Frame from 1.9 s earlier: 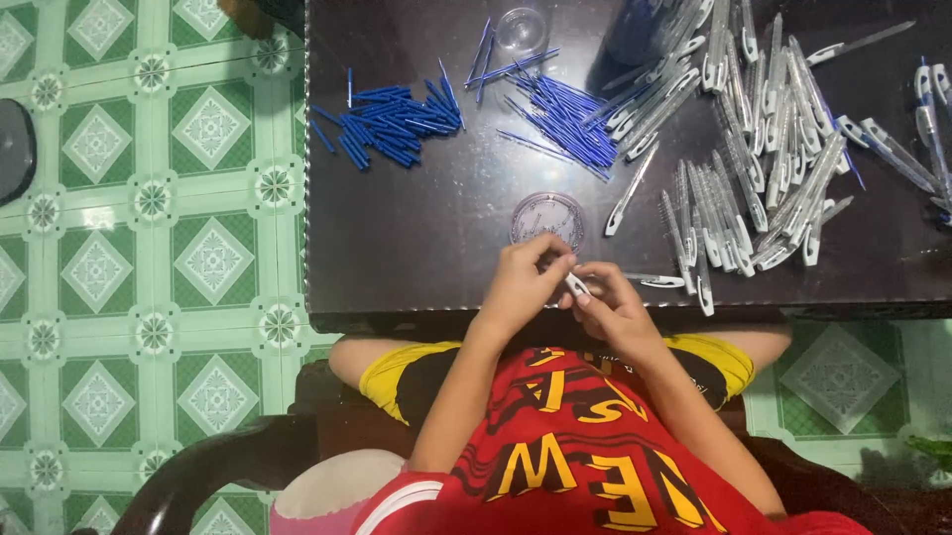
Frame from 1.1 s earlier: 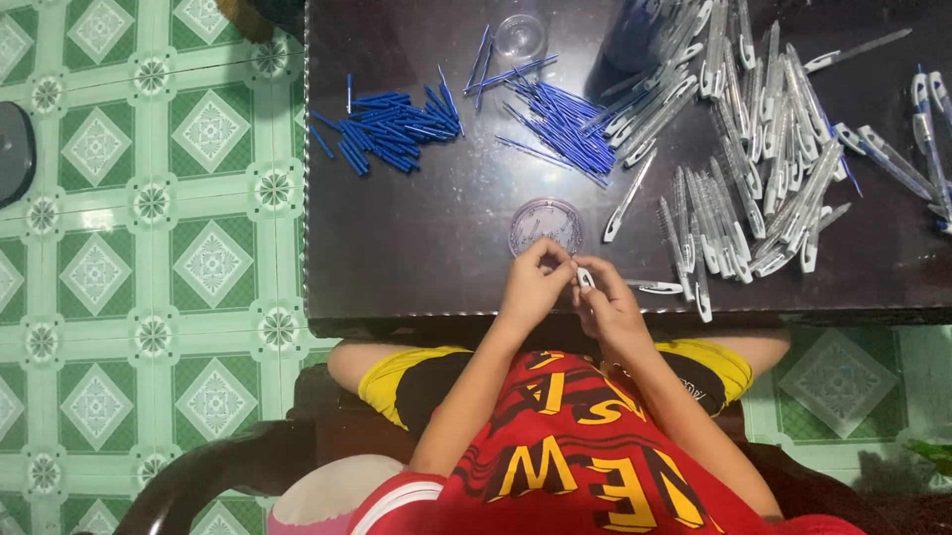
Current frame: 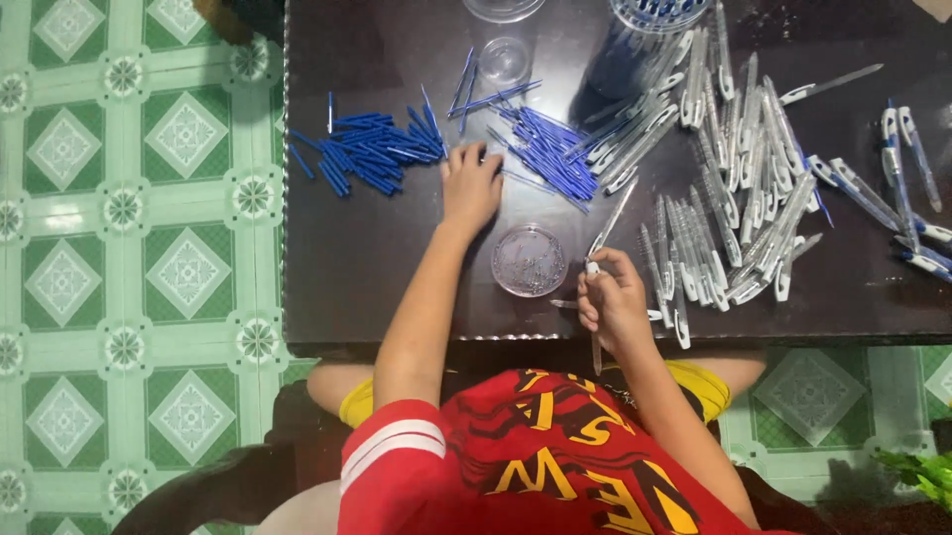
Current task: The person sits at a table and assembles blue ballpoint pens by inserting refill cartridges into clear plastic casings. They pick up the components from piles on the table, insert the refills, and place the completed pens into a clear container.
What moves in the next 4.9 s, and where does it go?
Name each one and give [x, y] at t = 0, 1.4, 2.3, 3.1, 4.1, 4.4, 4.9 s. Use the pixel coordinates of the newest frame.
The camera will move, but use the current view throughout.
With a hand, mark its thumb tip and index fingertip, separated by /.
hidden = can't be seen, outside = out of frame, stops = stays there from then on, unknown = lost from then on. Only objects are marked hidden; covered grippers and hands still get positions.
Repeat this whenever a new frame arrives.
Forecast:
clear pen casing with white clip: [595, 315] [565, 317] [573, 332] [565, 336] [567, 355] [570, 351] [558, 330]
thin blue ink refill: [524, 180] [459, 278] [472, 276] [490, 271] [496, 295] [498, 282] [487, 275]
left hand: [497, 177]/[501, 158] [517, 285]/[509, 269] [532, 288]/[525, 267] [532, 285]/[546, 288] [514, 280]/[516, 284] [510, 275]/[517, 275] [496, 269]/[504, 265]
right hand: [588, 273]/[593, 254] [557, 311]/[549, 292] [557, 304]/[549, 285] [547, 301]/[541, 285] [544, 313]/[538, 289] [544, 312]/[543, 277] [541, 317]/[532, 286]

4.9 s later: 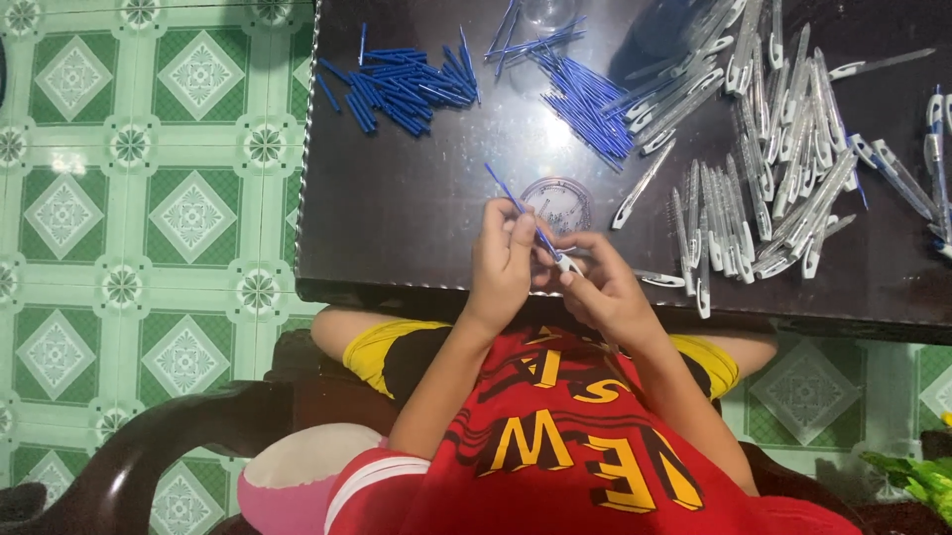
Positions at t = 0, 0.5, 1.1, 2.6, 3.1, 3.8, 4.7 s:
clear pen casing with white clip: [580, 287] [581, 282] [587, 290] [571, 281] [535, 272] [567, 320] [568, 344]
thin blue ink refill: [524, 213] [542, 222] [563, 224] [544, 246] [506, 244] [535, 295] hidden
short blue plastic pen tube: hidden hidden hidden [417, 191] [461, 229] [488, 281] hidden
left hand: [526, 217]/[532, 216] [547, 226]/[552, 228] [492, 208]/[503, 194] [414, 206]/[409, 204] [451, 241]/[449, 234] [460, 272]/[480, 272] [553, 328]/[553, 318]
right hand: [563, 273]/[557, 241] [561, 267]/[569, 246] [569, 252]/[563, 220] [556, 271]/[547, 249] [522, 265]/[509, 249] [563, 325]/[547, 304] [554, 346]/[555, 302]

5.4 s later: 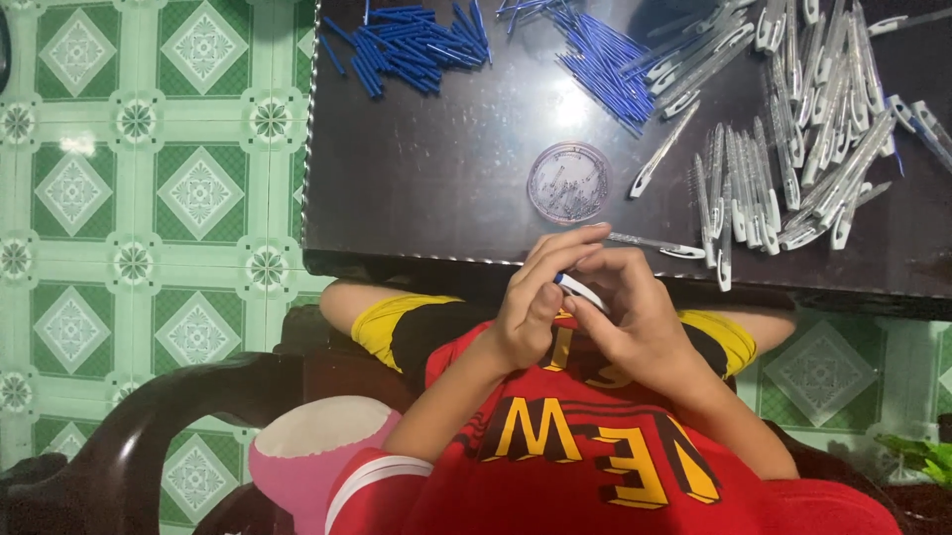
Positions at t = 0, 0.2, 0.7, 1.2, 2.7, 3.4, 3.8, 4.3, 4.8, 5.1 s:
clear pen casing with white clip: [586, 294] [587, 287] [554, 272] [567, 270] hidden outside outside hidden hidden hidden
short blue plastic pen tube: [561, 278] [552, 273] [530, 263] [526, 259] hidden hidden hidden hidden hidden hidden
left hand: [548, 286]/[602, 245] [558, 270]/[605, 243] [503, 242]/[538, 249] [510, 249]/[514, 243] [532, 169]/[531, 146] [493, 175]/[487, 168] [495, 172]/[491, 169] stops
right hand: [573, 302]/[587, 265] [576, 290]/[599, 256] [571, 298]/[562, 277] [586, 284]/[575, 269] [611, 196]/[604, 141] outside outside [703, 162]/[739, 148] [717, 148]/[728, 150] [714, 161]/[728, 156]

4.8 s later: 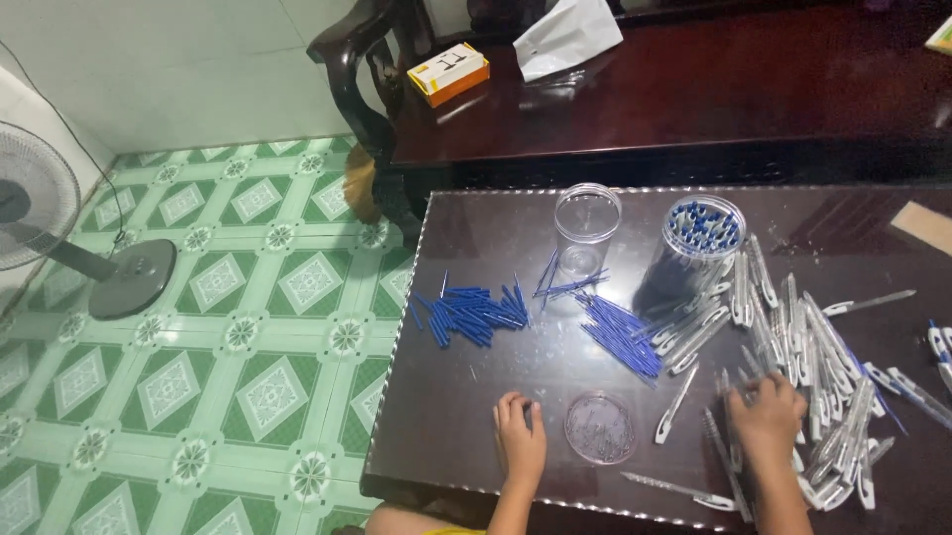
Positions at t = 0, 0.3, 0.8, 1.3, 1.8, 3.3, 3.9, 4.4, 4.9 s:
clear pen casing with white clip: hidden hidden hidden [764, 348] [748, 386] [652, 486] [642, 488] [653, 520] [652, 510]
left hand: [534, 403]/[531, 404] [535, 403]/[532, 403] [535, 400]/[533, 397] [546, 388]/[539, 384] [626, 464]/[618, 440] [582, 413]/[584, 402] [623, 458]/[635, 464] [632, 458]/[644, 443] [571, 369]/[579, 375]
right hand: [731, 388]/[743, 390] [731, 401]/[744, 395] [721, 383]/[723, 392] [747, 350]/[748, 344] [772, 411]/[794, 425] [655, 492]/[647, 474] [635, 476]/[623, 457] [637, 474]/[630, 453] [644, 461]/[641, 443]

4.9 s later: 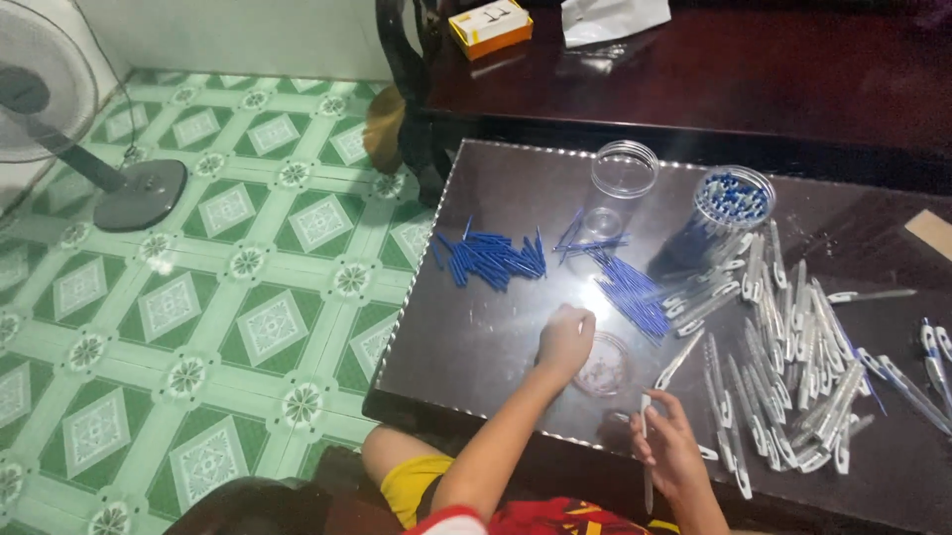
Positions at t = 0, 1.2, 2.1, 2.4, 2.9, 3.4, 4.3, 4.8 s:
clear pen casing with white clip: [647, 452] [699, 485] [683, 435] [642, 390] [635, 388] [638, 390] [637, 381] [633, 415]
thin blue ink refill: hidden [612, 312] [598, 268] [603, 301] [582, 300] [590, 305] [613, 313] [598, 336]
left hand: [589, 316]/[595, 324] [591, 309]/[597, 304] [602, 279]/[599, 268] [607, 317]/[612, 300] [592, 318]/[597, 310] [598, 321]/[603, 312] [625, 339]/[622, 334] [590, 320]/[581, 291]
right hand: [645, 408]/[645, 392] [713, 446]/[720, 429] [687, 393]/[691, 382] [634, 369]/[633, 354] [630, 377]/[626, 360] [636, 378]/[632, 360] [633, 365]/[630, 347] [620, 380]/[617, 362]

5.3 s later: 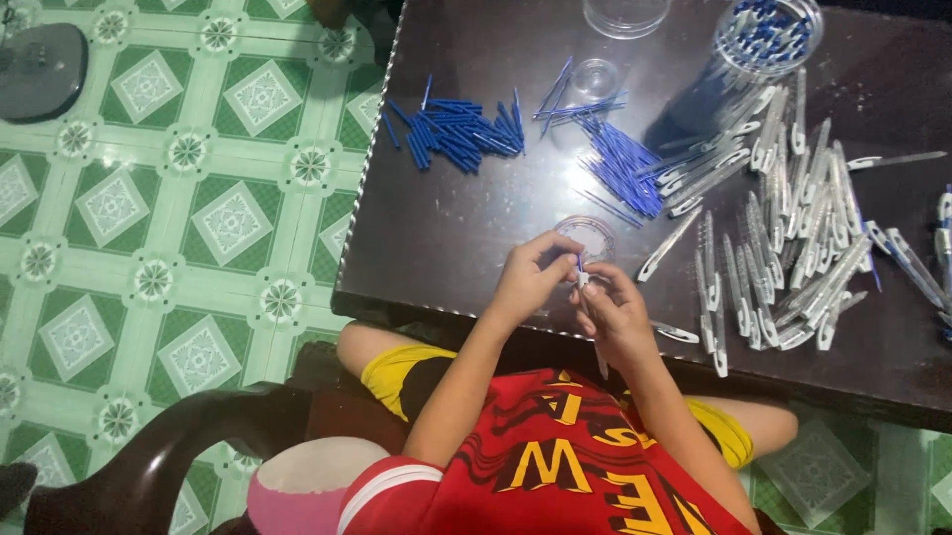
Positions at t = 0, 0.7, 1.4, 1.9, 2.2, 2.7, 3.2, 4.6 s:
clear pen casing with white clip: [593, 321] [601, 319] [564, 321] [609, 322] [618, 333] [616, 337] [606, 346] [596, 349]
thin blue ink refill: [579, 266] [588, 261] [546, 288] [596, 292] [604, 300] [601, 301] [588, 309] hidden
short blue plastic pen tube: hidden [423, 158] [506, 272] [573, 281] [585, 279] [581, 275] [571, 284] [568, 288]
left hand: [576, 255]/[585, 248] [428, 166]/[416, 165] [487, 273]/[495, 266] [560, 268]/[566, 269] [571, 263]/[572, 265] [565, 256]/[568, 260] [561, 269]/[566, 270] [578, 288]/[588, 266]
right hand: [587, 286]/[586, 266] [596, 282]/[596, 263] [560, 311]/[553, 290] [610, 317]/[601, 294] [617, 326]/[607, 305] [617, 327]/[606, 301] [611, 335]/[597, 313] [600, 352]/[589, 314]

